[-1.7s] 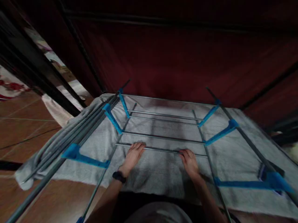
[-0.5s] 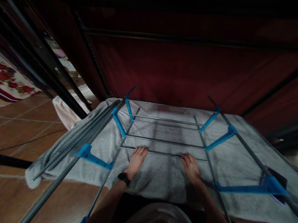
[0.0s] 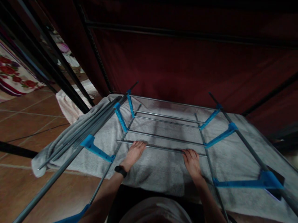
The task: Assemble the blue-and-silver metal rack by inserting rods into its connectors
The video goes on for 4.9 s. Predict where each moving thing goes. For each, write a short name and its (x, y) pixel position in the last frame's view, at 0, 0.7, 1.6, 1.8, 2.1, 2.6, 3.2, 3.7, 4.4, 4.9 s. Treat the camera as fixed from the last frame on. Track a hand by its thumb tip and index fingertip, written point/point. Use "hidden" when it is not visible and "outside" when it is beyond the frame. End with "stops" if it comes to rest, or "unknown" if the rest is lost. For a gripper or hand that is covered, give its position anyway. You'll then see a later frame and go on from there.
silver metal rod: (162, 148) (158, 145) (157, 137) (158, 139) (161, 139) (162, 140) (163, 136) (163, 135) (161, 131) (158, 128)
left hand: (145, 148)/(147, 145) (148, 145)/(148, 145) (146, 140)/(147, 138) (147, 141)/(148, 139) (147, 140)/(148, 139) (148, 140)/(150, 139) (152, 135)/(154, 134) (152, 132)/(155, 131) (147, 129)/(151, 129) (151, 128)/(151, 127)
right hand: (184, 155)/(181, 151) (187, 152)/(183, 149) (194, 144)/(195, 141) (194, 142)/(193, 142) (194, 142)/(194, 144) (194, 147)/(194, 149) (196, 146)/(195, 149) (195, 147)/(196, 147) (192, 142)/(192, 143) (190, 138)/(191, 139)

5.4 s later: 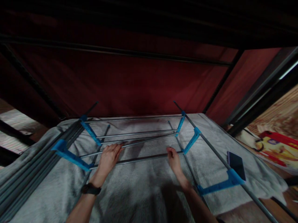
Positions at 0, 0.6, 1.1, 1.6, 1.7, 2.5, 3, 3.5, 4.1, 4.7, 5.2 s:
silver metal rod: (133, 144) (133, 143) (132, 141) (133, 138) (133, 139) (133, 138) (132, 135) (134, 132) (137, 130) stops
left hand: (122, 149)/(123, 147) (123, 148)/(124, 145) (125, 145)/(125, 142) (128, 143)/(128, 140) (128, 142)/(128, 139) (128, 141)/(129, 138) (128, 139)/(128, 136) (128, 136)/(129, 134) (128, 133)/(129, 132) stops
right hand: (167, 152)/(167, 150) (165, 158)/(161, 156) (167, 159)/(161, 155) (167, 158)/(162, 155) (167, 159)/(162, 155) (166, 159)/(162, 155) (166, 159)/(162, 155) (167, 159)/(162, 156) (166, 161)/(162, 157) (166, 161)/(162, 157) (152, 136)/(149, 130)

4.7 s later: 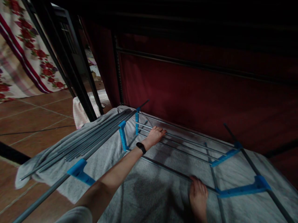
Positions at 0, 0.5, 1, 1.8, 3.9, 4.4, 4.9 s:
blue-and-silver rack frame: (167, 168) (164, 167) (164, 167) (162, 165) hidden hidden (159, 163)
left hand: (165, 135)/(165, 135) (164, 135)/(165, 135) (156, 133)/(159, 129) (131, 116)/(138, 120) unknown
right hand: (192, 186)/(188, 178) (187, 150)/(185, 142) (180, 141)/(178, 137) (181, 141)/(177, 136) (137, 120)/(139, 122) (136, 120)/(139, 122) (140, 124)/(141, 123)

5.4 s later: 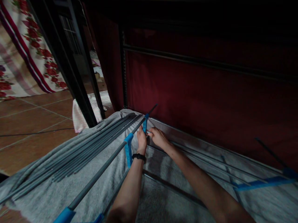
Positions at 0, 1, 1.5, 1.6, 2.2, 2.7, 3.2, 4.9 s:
silver metal rod: (185, 152) (187, 155) (189, 156) (189, 156) (190, 153) (191, 154) (191, 155) (193, 154)
blue-and-silver rack frame: (173, 188) (173, 188) (174, 189) (175, 190) (180, 192) (180, 193) (183, 194) (184, 195)
right hand: (150, 134)/(148, 133) (150, 133)/(148, 132) (150, 134)/(149, 133) (150, 134)/(149, 133) (172, 151)/(167, 142) (173, 155)/(169, 144) (171, 151)/(165, 144) (172, 156)/(165, 147)

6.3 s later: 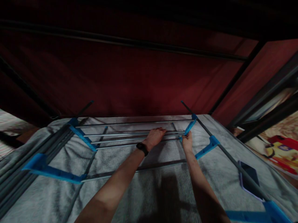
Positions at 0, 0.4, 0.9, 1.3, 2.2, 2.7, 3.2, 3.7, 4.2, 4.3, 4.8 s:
silver metal rod: (137, 133) (135, 133) (134, 132) (134, 133) (132, 132) (131, 137) stops
blue-and-silver rack frame: (145, 168) (144, 168) (143, 169) (143, 169) (142, 169) (140, 171) (131, 177) (131, 176) (132, 177) stops
left hand: (163, 135)/(165, 134) (162, 134)/(165, 132) (162, 132)/(165, 131) (162, 132)/(165, 130) (160, 133)/(165, 131) (101, 146)/(103, 140) (77, 133)/(73, 126) (77, 131)/(79, 126) (79, 131)/(82, 127) (80, 131)/(82, 127) (82, 131)/(82, 125)
right hand: (183, 136)/(184, 131) (182, 133)/(184, 132) (184, 130)/(183, 131) (184, 129)/(183, 131) (183, 131)/(182, 131) (174, 145)/(179, 137) (124, 132)/(119, 126) (114, 130)/(114, 129) (117, 129)/(116, 129) stops

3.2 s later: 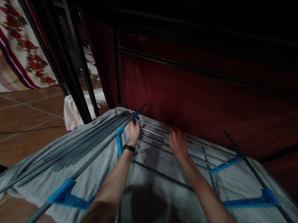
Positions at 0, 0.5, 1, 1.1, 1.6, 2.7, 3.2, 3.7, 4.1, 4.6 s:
right hand: (172, 135)/(168, 129) (162, 130)/(161, 129) stops

